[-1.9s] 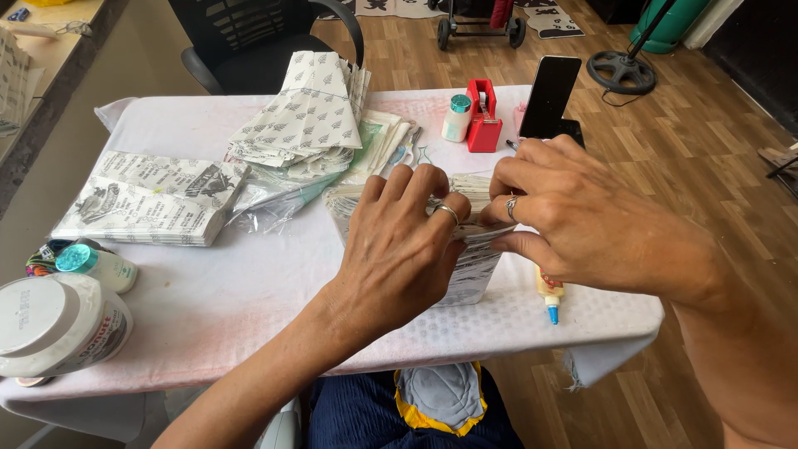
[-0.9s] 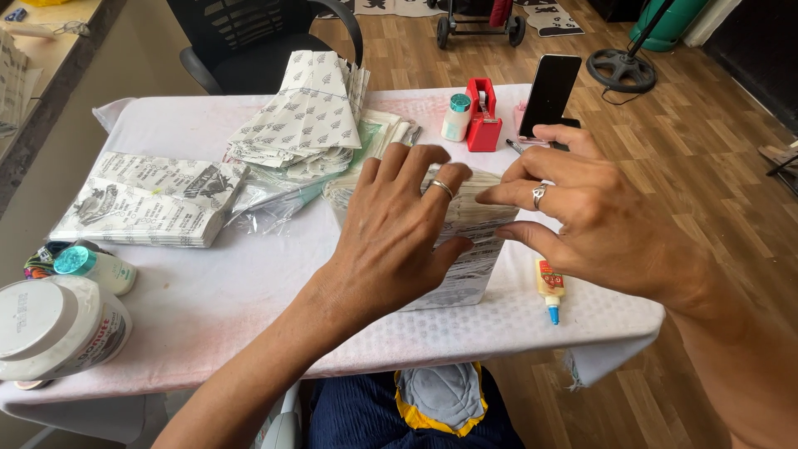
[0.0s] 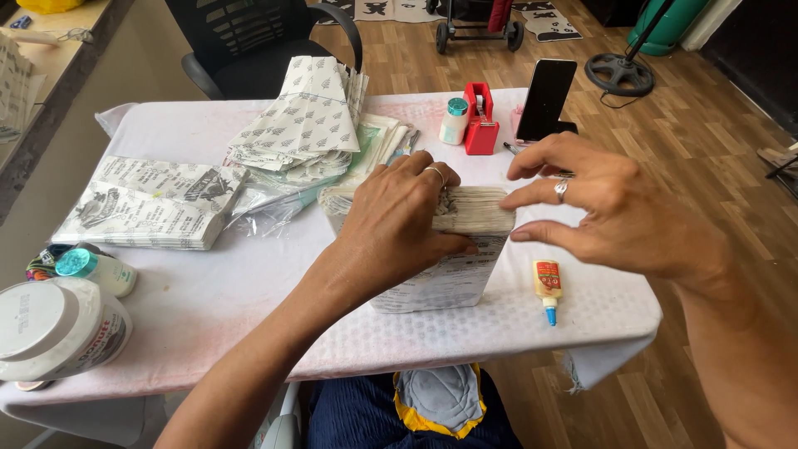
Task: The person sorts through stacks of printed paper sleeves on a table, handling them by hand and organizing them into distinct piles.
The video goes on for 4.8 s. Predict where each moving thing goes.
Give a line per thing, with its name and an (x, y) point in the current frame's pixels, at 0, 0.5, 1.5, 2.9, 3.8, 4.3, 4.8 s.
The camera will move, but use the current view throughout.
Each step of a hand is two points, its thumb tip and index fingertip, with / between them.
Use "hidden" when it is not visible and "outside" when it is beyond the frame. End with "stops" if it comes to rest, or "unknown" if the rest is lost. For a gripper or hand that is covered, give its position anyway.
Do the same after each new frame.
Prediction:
plastic-wrapped stack of printed paper sleeves: (426, 246) (420, 247) (404, 296) (460, 196) (447, 213) (484, 195) (361, 220)
left hand: (469, 250)/(452, 184) (454, 238)/(448, 188) (226, 85)/(195, 21) (479, 185)/(440, 153) (431, 208)/(417, 179) (431, 234)/(424, 208) (308, 251)/(278, 228)
right hand: (512, 235)/(502, 204) (504, 211)/(514, 214) (480, 227)/(487, 236) (438, 141)/(459, 139) (432, 172)/(423, 155) (537, 147)/(535, 143) (494, 117)/(494, 124)

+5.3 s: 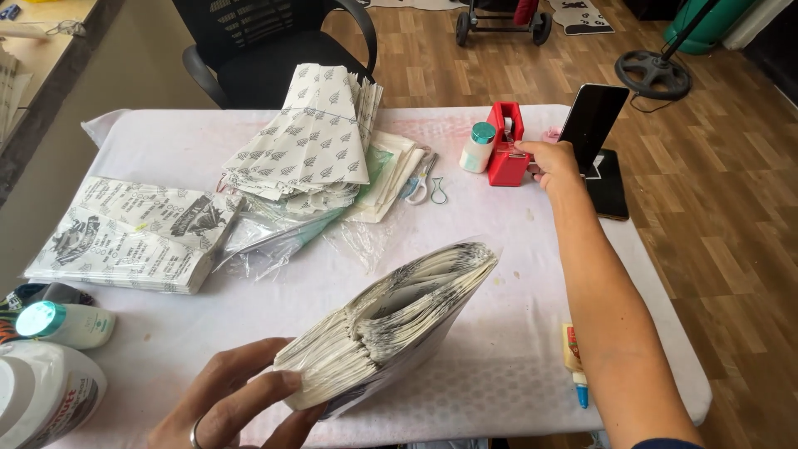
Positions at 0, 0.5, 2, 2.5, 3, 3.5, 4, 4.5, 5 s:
plastic-wrapped stack of printed paper sleeves: (389, 327) (389, 333) (394, 337) (396, 345) (394, 331) (393, 333) (396, 336) (399, 336) (402, 343)
left hand: (325, 395)/(298, 368) (334, 393)/(295, 379) (339, 398)/(301, 394) (335, 406)/(305, 403) (339, 395)/(305, 390) (335, 391)/(303, 391) (332, 397)/(305, 390) (331, 408)/(310, 385) (339, 409)/(310, 395)
right hand: (514, 144)/(533, 145) (524, 147)/(533, 150) (522, 156)/(528, 156) (520, 149)/(526, 152) (525, 144)/(531, 145) (519, 143)/(529, 148) (525, 113)/(528, 109) (520, 119)/(523, 116) (522, 133)/(517, 128)

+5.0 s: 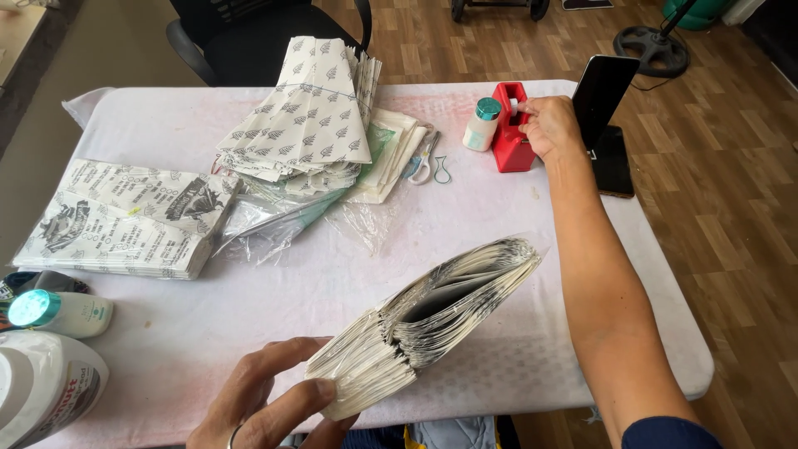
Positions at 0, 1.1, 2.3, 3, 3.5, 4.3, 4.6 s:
plastic-wrapped stack of printed paper sleeves: (420, 324) (426, 332) (427, 334) (428, 336) (423, 327) outside outside
left hand: (356, 392)/(327, 379) (361, 394)/(335, 397) (364, 394)/(335, 398) (366, 394)/(338, 402) (364, 386)/(329, 387) outside/(334, 423) outside/(335, 423)
right hand: (527, 109)/(523, 103) (543, 136)/(543, 138) (530, 167)/(534, 171) (529, 175)/(531, 177) (584, 167)/(579, 168) outside outside

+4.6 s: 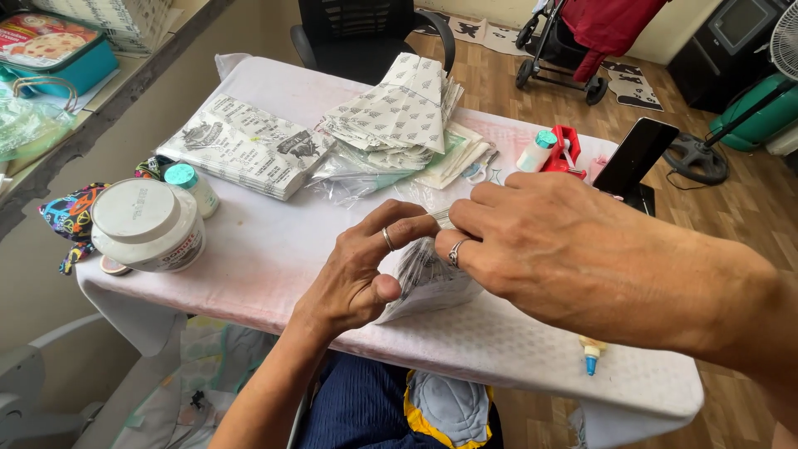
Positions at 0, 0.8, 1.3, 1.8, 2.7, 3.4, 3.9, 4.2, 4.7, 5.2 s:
plastic-wrapped stack of printed paper sleeves: (439, 264) (465, 253) (488, 236) (493, 245) (459, 264) (454, 260) (452, 252) (465, 248) (439, 241) (431, 257)
red tape dispenser: (565, 151) (565, 151) (565, 151) (565, 151) (565, 151) (565, 151) (565, 151) (565, 151) (560, 164) (481, 210)
left hand: (386, 289)/(443, 232) (444, 265)/(438, 242) (443, 270)/(427, 247) (450, 268)/(438, 215) (415, 334)/(449, 311) (447, 324)/(441, 277) (446, 319)/(440, 274) (440, 324)/(419, 263) (433, 317)/(409, 264) (409, 319)/(383, 272)
right hand: (488, 246)/(477, 258) (471, 205)/(469, 228) (427, 214)/(432, 219) (431, 245)/(438, 233) (500, 355)/(492, 314) (450, 312)/(447, 269) (443, 311)/(450, 263) (552, 182)/(593, 171) (566, 171)/(609, 168) (532, 239)/(547, 219)

